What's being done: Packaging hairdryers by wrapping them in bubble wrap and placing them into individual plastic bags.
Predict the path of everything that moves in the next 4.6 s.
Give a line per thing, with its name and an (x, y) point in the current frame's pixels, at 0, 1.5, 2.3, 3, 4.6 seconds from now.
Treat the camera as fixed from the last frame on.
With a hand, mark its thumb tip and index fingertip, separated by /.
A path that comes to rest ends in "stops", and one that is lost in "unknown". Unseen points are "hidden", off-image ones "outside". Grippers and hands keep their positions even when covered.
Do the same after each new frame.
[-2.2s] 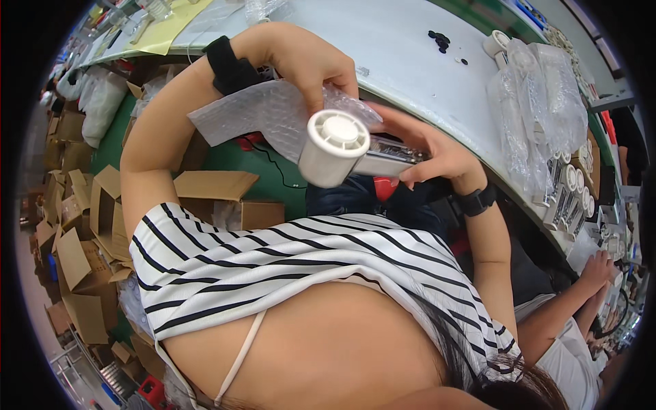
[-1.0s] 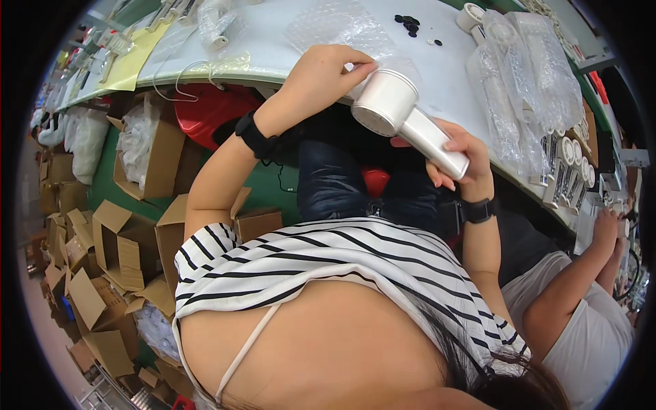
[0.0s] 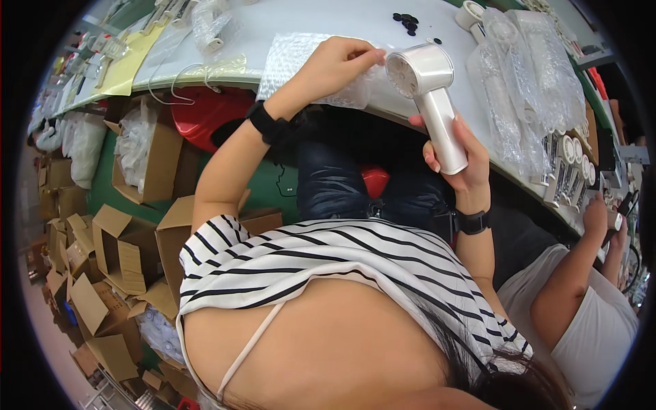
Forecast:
white handheld hairdryer: (433, 98) (378, 83) (264, 149) (203, 245) hidden
clear bubble wrap bag: (308, 70) (353, 35) (235, 128) (186, 248) hidden
left hand: (374, 60)/(372, 63) (369, 102)/(372, 90) (244, 160)/(243, 160) (148, 272)/(155, 267) (201, 10)/(194, 16)
right hand: (456, 120)/(426, 99) (399, 101)/(395, 61) (271, 132)/(272, 140) (244, 157)/(255, 147) outside

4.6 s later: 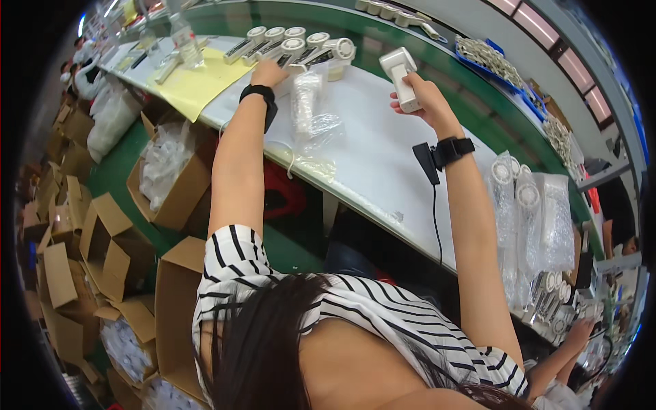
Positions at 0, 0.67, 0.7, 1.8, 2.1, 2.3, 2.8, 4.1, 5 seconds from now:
white handheld hairdryer: (402, 77) (445, 118) (453, 121) (472, 199) (426, 203) (428, 197) (423, 191) (439, 210) (430, 241)
clear bubble wrap bag: hidden hidden hidden hidden (237, 41) (241, 49) (360, 199) (395, 142) (395, 149)
white handheld hairdryer: (328, 51) (311, 42) (327, 47) (449, 155) stops
left hand: (288, 70)/(278, 71) (309, 62)/(290, 69) (329, 67)/(306, 71) (242, 67)/(238, 66) (223, 14)/(215, 19) (240, 17)/(255, 25) (440, 196)/(433, 197) (438, 225)/(436, 206) (437, 221)/(435, 213)
right hand: (405, 78)/(397, 86) (456, 143)/(441, 140) (466, 149)/(450, 144) (492, 248)/(488, 228) (455, 255)/(452, 239) (462, 257)/(454, 235) (459, 265)/(438, 243) (468, 251)/(449, 237) (445, 280)/(445, 259)

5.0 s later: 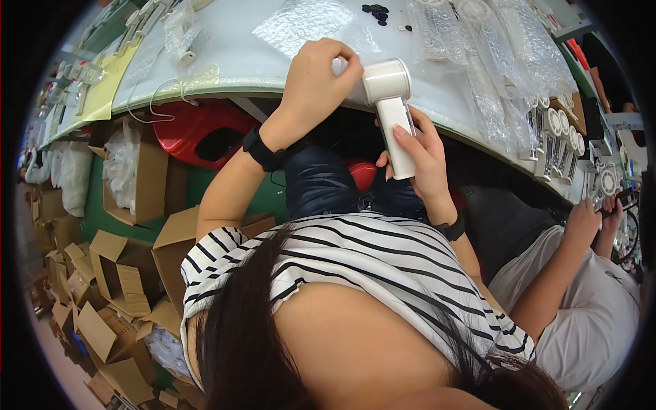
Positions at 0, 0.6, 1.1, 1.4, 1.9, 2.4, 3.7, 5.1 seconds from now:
white handheld hairdryer: (393, 108) (379, 99) (368, 90) (371, 93) (332, 120) (296, 165) (232, 259) hidden
clear bubble wrap bag: (308, 29) (333, 20) (342, 32) (349, 42) (302, 74) (275, 161) (231, 257) hidden
clear bubble wrap bag: hidden hidden hidden hidden hidden hidden (133, 76) (148, 48)
left hand: (354, 63)/(351, 57) (363, 80)/(367, 75) (330, 79)/(321, 65) (316, 76)/(310, 62) (293, 125)/(280, 114) (281, 191)/(276, 189) (240, 234)/(243, 235) (138, 55)/(139, 56)
right hand: (399, 130)/(396, 108) (391, 112)/(390, 85) (402, 106)/(381, 69) (403, 104)/(373, 72) (335, 120)/(325, 109) (277, 165)/(274, 172) (291, 150)/(295, 149) (342, 13)/(338, 7)

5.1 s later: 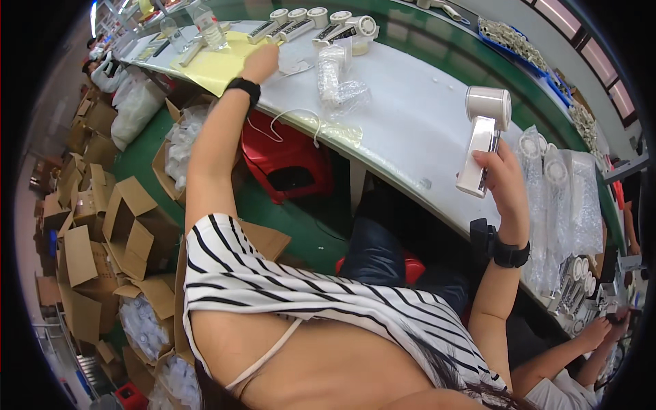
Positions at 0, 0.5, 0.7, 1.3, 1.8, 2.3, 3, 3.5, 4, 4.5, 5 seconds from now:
white handheld hairdryer: (483, 133) (489, 194) (456, 210) (427, 253) (428, 244) (397, 256) (410, 233) (403, 250) (392, 257) (401, 249) (402, 256)
clear bubble wrap bag: (287, 59) (311, 113) (359, 214) (355, 262) (370, 248) (344, 273) (373, 230) (360, 255) (378, 213) (387, 200) (382, 216)
left hand: (273, 58)/(272, 59) (285, 69)/(295, 63) (359, 171)/(369, 161) (400, 247)/(409, 213) (347, 214)/(362, 213) (362, 250)/(360, 239) (367, 228)/(359, 221) (371, 219)/(364, 220) (392, 239)/(393, 231) (390, 231)/(388, 224) (376, 220)/(370, 210)
right hand: (479, 153)/(474, 141) (483, 230)/(467, 191) (460, 237)/(438, 208) (442, 282)/(414, 258) (439, 266)/(414, 245) (420, 270)/(397, 264) (426, 242)/(398, 238) (406, 271)/(404, 242) (401, 275)/(391, 248) (411, 266)/(407, 209) (420, 274)/(406, 233)

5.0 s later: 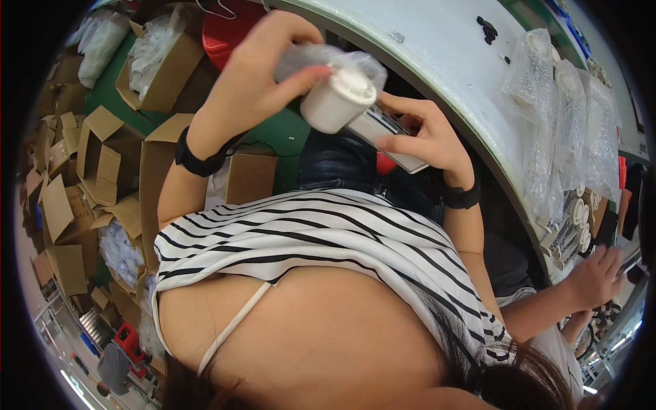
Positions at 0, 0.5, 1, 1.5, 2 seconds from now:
white handheld hairdryer: (359, 115) (361, 124) (382, 83) (482, 106) (444, 104)
clear bubble wrap bag: (333, 64) (344, 59) (276, 51) (388, 3) (406, 15)
left hand: (317, 59)/(309, 46) (333, 72)/(331, 63) (320, 65)/(317, 53) (411, 47)/(412, 33) (397, 72)/(388, 71)
right hand: (386, 147)/(371, 94) (391, 161)/(372, 113) (386, 108)/(361, 94) (494, 118)/(468, 100) (457, 102)/(448, 98)

